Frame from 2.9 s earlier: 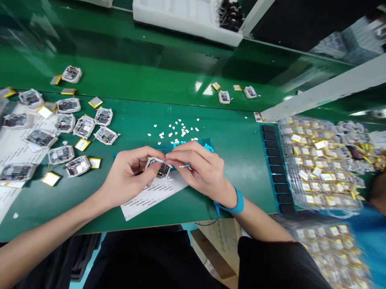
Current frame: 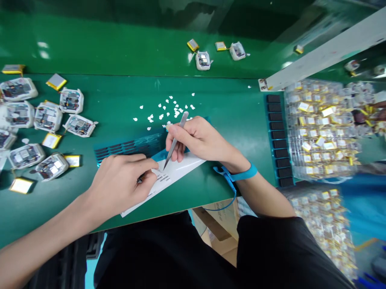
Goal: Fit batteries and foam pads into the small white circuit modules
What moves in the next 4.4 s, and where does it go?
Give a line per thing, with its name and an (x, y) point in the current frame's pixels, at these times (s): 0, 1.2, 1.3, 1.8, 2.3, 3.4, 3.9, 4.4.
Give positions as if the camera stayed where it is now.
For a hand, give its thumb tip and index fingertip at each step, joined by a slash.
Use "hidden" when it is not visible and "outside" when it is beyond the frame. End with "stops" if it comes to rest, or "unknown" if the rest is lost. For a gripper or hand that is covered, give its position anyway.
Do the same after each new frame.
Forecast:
white circuit module with wired battery: hidden (153, 154) (154, 154) (154, 157) (153, 158) (128, 149) (139, 164) hidden
metal tweezers: (176, 140) (187, 127) (186, 128) (184, 126) (183, 128) (173, 147) (179, 150) hidden
left hand: (148, 168)/(156, 173) (155, 163)/(165, 138) (156, 167)/(166, 139) (154, 168)/(167, 143) (154, 167)/(170, 148) (123, 144)/(136, 133) (133, 163)/(149, 160) unknown
right hand: (164, 130)/(169, 154) (191, 111)/(174, 136) (186, 113)/(170, 138) (182, 114)/(169, 138) (181, 115)/(167, 137) (161, 148)/(151, 151) (164, 155)/(152, 153) (170, 155)/(154, 155)

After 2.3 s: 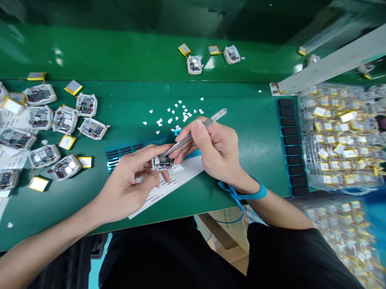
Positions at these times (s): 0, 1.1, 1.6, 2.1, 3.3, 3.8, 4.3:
white circuit module with wired battery: (162, 162) (143, 157) (152, 170) hidden (128, 136) (133, 141) (132, 135)
metal tweezers: (194, 133) (183, 151) (189, 154) hidden (172, 178) (172, 179) (180, 172)
left hand: (163, 171)/(180, 153) (136, 148)/(148, 137) (142, 166)/(158, 163) unknown
right hand: (193, 120)/(178, 141) (171, 152)/(160, 154) (174, 159)/(162, 157) (180, 159)/(164, 159) (169, 181)/(157, 174) (172, 183)/(157, 174) (170, 169)/(162, 163)

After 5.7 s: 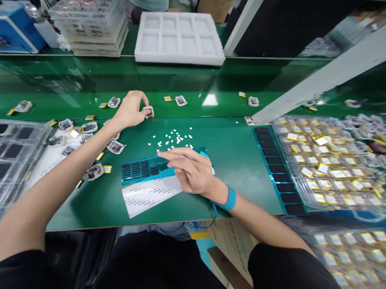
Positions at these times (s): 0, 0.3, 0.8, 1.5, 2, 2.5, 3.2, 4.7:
white circuit module with wired battery: (148, 112) (154, 142) (155, 157) (155, 161) (154, 162) (155, 167) stops
metal tweezers: (174, 163) (180, 162) (175, 175) (174, 181) (179, 180) (177, 184) (177, 188) (173, 179)
left hand: (150, 112)/(148, 106) (161, 139)/(152, 134) (158, 155)/(162, 149) (155, 159)/(160, 148) (154, 162)/(159, 152) (155, 164)/(162, 158) (155, 163)/(161, 163) (159, 167)/(153, 161)
right hand: (172, 167)/(164, 167) (173, 161)/(167, 152) (161, 162)/(162, 153) (161, 164)/(160, 158) (160, 165)/(161, 160) (164, 165)/(162, 165) (168, 168)/(162, 171) (170, 162)/(159, 160)

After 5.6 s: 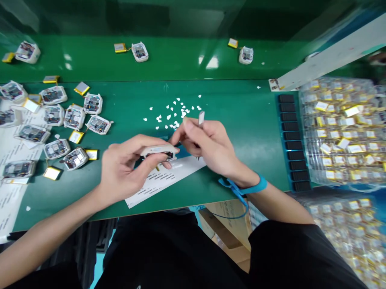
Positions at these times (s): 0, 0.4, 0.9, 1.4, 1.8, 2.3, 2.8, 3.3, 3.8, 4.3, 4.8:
white circuit module with wired battery: (159, 152) (151, 173) (155, 199) (148, 194) (151, 191) (154, 190) (154, 191) (162, 156) (168, 160) (168, 160) (119, 119)
metal tweezers: (194, 133) (187, 138) (181, 142) (182, 144) (186, 137) (178, 150) (188, 135) (201, 123) (198, 125) (197, 124) (205, 137)
white printed adhesive sheet: (163, 178) (163, 178) (167, 175) (175, 176) stops
blue sheet of black foam pads: (164, 144) (164, 144) (165, 149) (169, 151) stops
left hand: (165, 153)/(166, 145) (155, 172)/(165, 171) (151, 197)/(160, 198) (146, 192)/(154, 194) (148, 190)/(155, 191) (149, 188)/(155, 189) (147, 190)/(155, 191) (173, 164)/(175, 150) (177, 172)/(181, 151) (172, 167)/(181, 151) (123, 126)/(128, 104)
right hand: (180, 122)/(172, 146) (178, 117)/(174, 152) (167, 138)/(174, 156) (168, 139)/(178, 158) (173, 134)/(181, 156) (166, 150)/(176, 167) (178, 131)/(177, 146) (196, 107)/(190, 127) (189, 116)/(186, 133) (185, 117)/(185, 134) (189, 139)/(181, 150)

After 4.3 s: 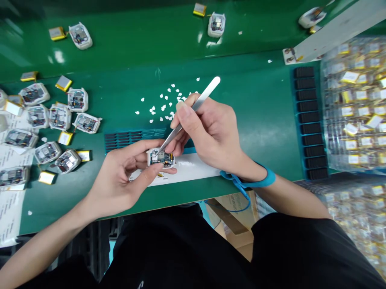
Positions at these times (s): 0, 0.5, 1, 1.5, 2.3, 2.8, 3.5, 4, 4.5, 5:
white circuit module with wired battery: (161, 158) (92, 120) (139, 155) (129, 148) (96, 128) (115, 136) (119, 133) (94, 132) (45, 43) (37, 41)
metal tweezers: (189, 115) (200, 130) (179, 138) (181, 142) (175, 173) (169, 182) (178, 176) (182, 180) (172, 181) (170, 173)
left hand: (167, 166)/(176, 148) (103, 124)/(104, 97) (136, 156)/(151, 152) (143, 163)/(155, 159) (120, 128)/(106, 131) (129, 136)/(114, 145) (135, 136)/(125, 122) (130, 134)/(114, 120) (76, 37)/(74, 43) (19, 30)/(6, 25)
right hand: (173, 108)/(177, 127) (180, 134)/(174, 147) (159, 145)/(158, 145) (166, 135)/(157, 133) (160, 166)/(145, 163) (153, 172)/(144, 168) (161, 168)/(146, 162) (159, 172)/(147, 162) (155, 170)/(145, 166) (155, 166)/(146, 161)

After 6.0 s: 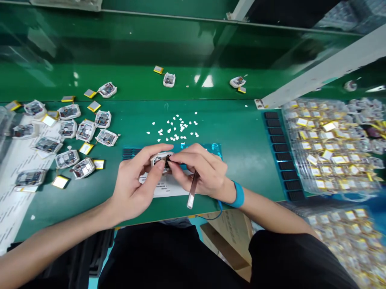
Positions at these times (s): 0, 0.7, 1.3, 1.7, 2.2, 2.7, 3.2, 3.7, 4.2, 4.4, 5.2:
white circuit module with wired battery: (162, 161) (155, 162) (154, 164) (155, 167) (154, 161) (157, 165) (160, 174) (153, 164) (156, 169) (158, 171) (163, 178)
metal tweezers: (194, 186) (190, 167) (197, 177) (190, 179) (192, 150) (180, 182) (194, 171) (202, 145) (178, 164) (178, 164) (188, 145)
left hand: (164, 162)/(176, 150) (164, 159)/(169, 155) (164, 161)/(166, 162) (163, 163)/(166, 164) (162, 158)/(161, 153) (164, 164)/(156, 157) (163, 170)/(159, 171) (160, 159)/(159, 154) unknown
right hand: (171, 162)/(171, 160) (179, 156)/(171, 159) (172, 160)/(168, 154) (170, 160)/(166, 158) (188, 140)/(172, 134) (174, 162)/(164, 155) (166, 166)/(168, 167) (185, 139)/(175, 160) (166, 161)/(174, 181) (167, 172)/(175, 186) (176, 146)/(176, 157)

